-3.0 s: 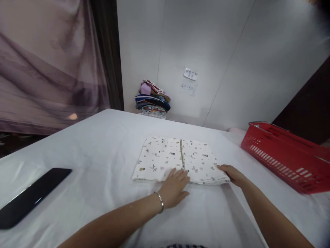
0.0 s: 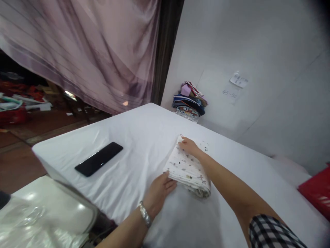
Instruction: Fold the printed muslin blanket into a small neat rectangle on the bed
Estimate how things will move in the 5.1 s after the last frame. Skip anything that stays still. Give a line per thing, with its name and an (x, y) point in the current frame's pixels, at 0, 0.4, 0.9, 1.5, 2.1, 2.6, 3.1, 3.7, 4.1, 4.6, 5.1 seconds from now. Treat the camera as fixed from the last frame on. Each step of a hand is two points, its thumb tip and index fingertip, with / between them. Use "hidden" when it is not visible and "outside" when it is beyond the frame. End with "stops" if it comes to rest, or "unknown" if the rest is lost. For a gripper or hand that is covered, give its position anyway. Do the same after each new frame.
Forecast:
white printed muslin blanket: (189, 167) (197, 164) (197, 164) (197, 164) (197, 164) (197, 164) (197, 162) (196, 165) stops
left hand: (172, 171)/(176, 171) (189, 163)/(185, 151) (190, 167)/(183, 155) (189, 166)/(183, 155) (188, 149)/(186, 142) (192, 153)/(189, 144) (188, 175)/(189, 172) (191, 180)/(191, 175) (192, 177)/(191, 175) (189, 185)/(192, 175) (189, 186)/(190, 173)
right hand: (180, 142)/(183, 138) (209, 138)/(212, 134) (196, 153)/(200, 150) (199, 146)/(202, 144) (192, 155)/(193, 149) (213, 190)/(213, 174) (206, 194)/(205, 177) (214, 198)/(211, 180) (208, 194)/(208, 177) (210, 196)/(211, 177) (213, 200)/(209, 180)

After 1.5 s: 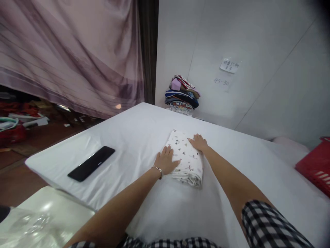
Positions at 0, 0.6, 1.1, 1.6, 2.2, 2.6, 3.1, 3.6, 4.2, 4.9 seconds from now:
left hand: (179, 159)/(174, 149) (178, 143)/(177, 137) (181, 146)/(178, 138) (177, 168)/(179, 165) (181, 172)/(182, 168) (181, 169)/(181, 168) (179, 177)/(182, 167) (179, 177)/(181, 165) (175, 160)/(174, 152) (169, 158)/(166, 149)
right hand: (189, 138)/(194, 135) (182, 148)/(184, 142) (202, 178)/(202, 163) (196, 183)/(195, 167) (205, 186)/(201, 169) (199, 183)/(198, 166) (201, 184)/(201, 167) (204, 187)/(200, 169) (184, 182)/(187, 166) (191, 144)/(194, 139)

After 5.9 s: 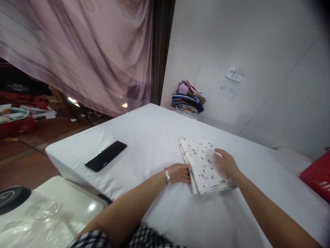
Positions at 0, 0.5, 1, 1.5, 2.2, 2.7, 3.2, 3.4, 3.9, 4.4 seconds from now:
white printed muslin blanket: (204, 165) (204, 162) (202, 163) (201, 161) (206, 162) (205, 162) (205, 161) (204, 162) (204, 164) (219, 169)
left hand: (193, 165)/(194, 174) (192, 173)/(192, 171) (191, 165)/(190, 166) (187, 167)/(184, 162) (194, 183)/(196, 177) (190, 184)/(196, 179) (203, 190)/(203, 175) (204, 195)/(202, 173) (189, 151)/(183, 146) (203, 164)/(199, 164)
right hand: (214, 155)/(212, 152) (189, 161)/(188, 158) (219, 181)/(216, 171) (217, 191)/(213, 178) (230, 190)/(227, 177) (233, 189)/(226, 175) (224, 188)/(222, 172) (215, 191)/(215, 174) (221, 166)/(225, 162) (229, 156)/(225, 144)

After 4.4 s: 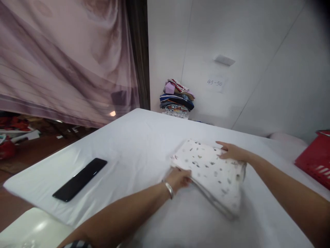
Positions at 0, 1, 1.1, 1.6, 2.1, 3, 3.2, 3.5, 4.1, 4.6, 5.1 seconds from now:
white printed muslin blanket: (210, 174) (214, 169) stops
left hand: (192, 170)/(189, 171) (187, 151)/(186, 146) (188, 152)/(187, 145) (188, 148)/(189, 148) (187, 148)/(189, 146) (184, 146)/(188, 143) (197, 151)/(198, 145) (202, 163)/(200, 152) (202, 189)/(205, 174) (192, 187)/(200, 178) (207, 178)/(204, 164)
right hand: (220, 156)/(216, 142) (192, 189)/(193, 164) (193, 188)/(193, 166) (205, 171)/(204, 167) (188, 190)/(187, 170) (190, 188)/(187, 173) (186, 189)/(187, 172) (205, 184)/(200, 174) (257, 183)/(255, 177) (252, 190)/(250, 181) (223, 162)/(226, 152)

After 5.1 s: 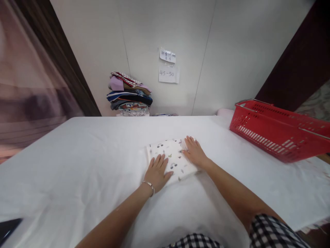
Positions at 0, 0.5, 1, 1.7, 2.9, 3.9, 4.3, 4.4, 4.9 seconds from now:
white printed muslin blanket: (173, 159) (173, 159) (173, 159) (178, 161) (164, 157) (158, 156) (160, 155) stops
left hand: (173, 171)/(169, 159) (172, 159)/(166, 149) (167, 153)/(160, 144) unknown
right hand: (183, 151)/(185, 140) (183, 148)/(186, 140) (185, 144)/(187, 137) (201, 154)/(203, 152) (188, 162)/(194, 152) (190, 152)/(188, 147) (188, 150)/(183, 146) (189, 148)/(183, 146) (189, 151)/(185, 145)

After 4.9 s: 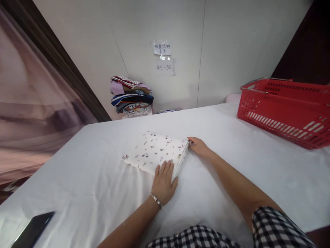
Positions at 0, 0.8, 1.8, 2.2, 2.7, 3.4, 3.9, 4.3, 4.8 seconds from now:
left hand: (174, 177)/(174, 164) (161, 160)/(165, 163) unknown
right hand: (190, 146)/(186, 139) (188, 148)/(184, 142) (185, 146)/(183, 139) (186, 146)/(184, 139) (186, 147)/(183, 139) (187, 146)/(185, 140) (189, 146)/(185, 144) (187, 153)/(187, 152) (178, 158)/(175, 147)

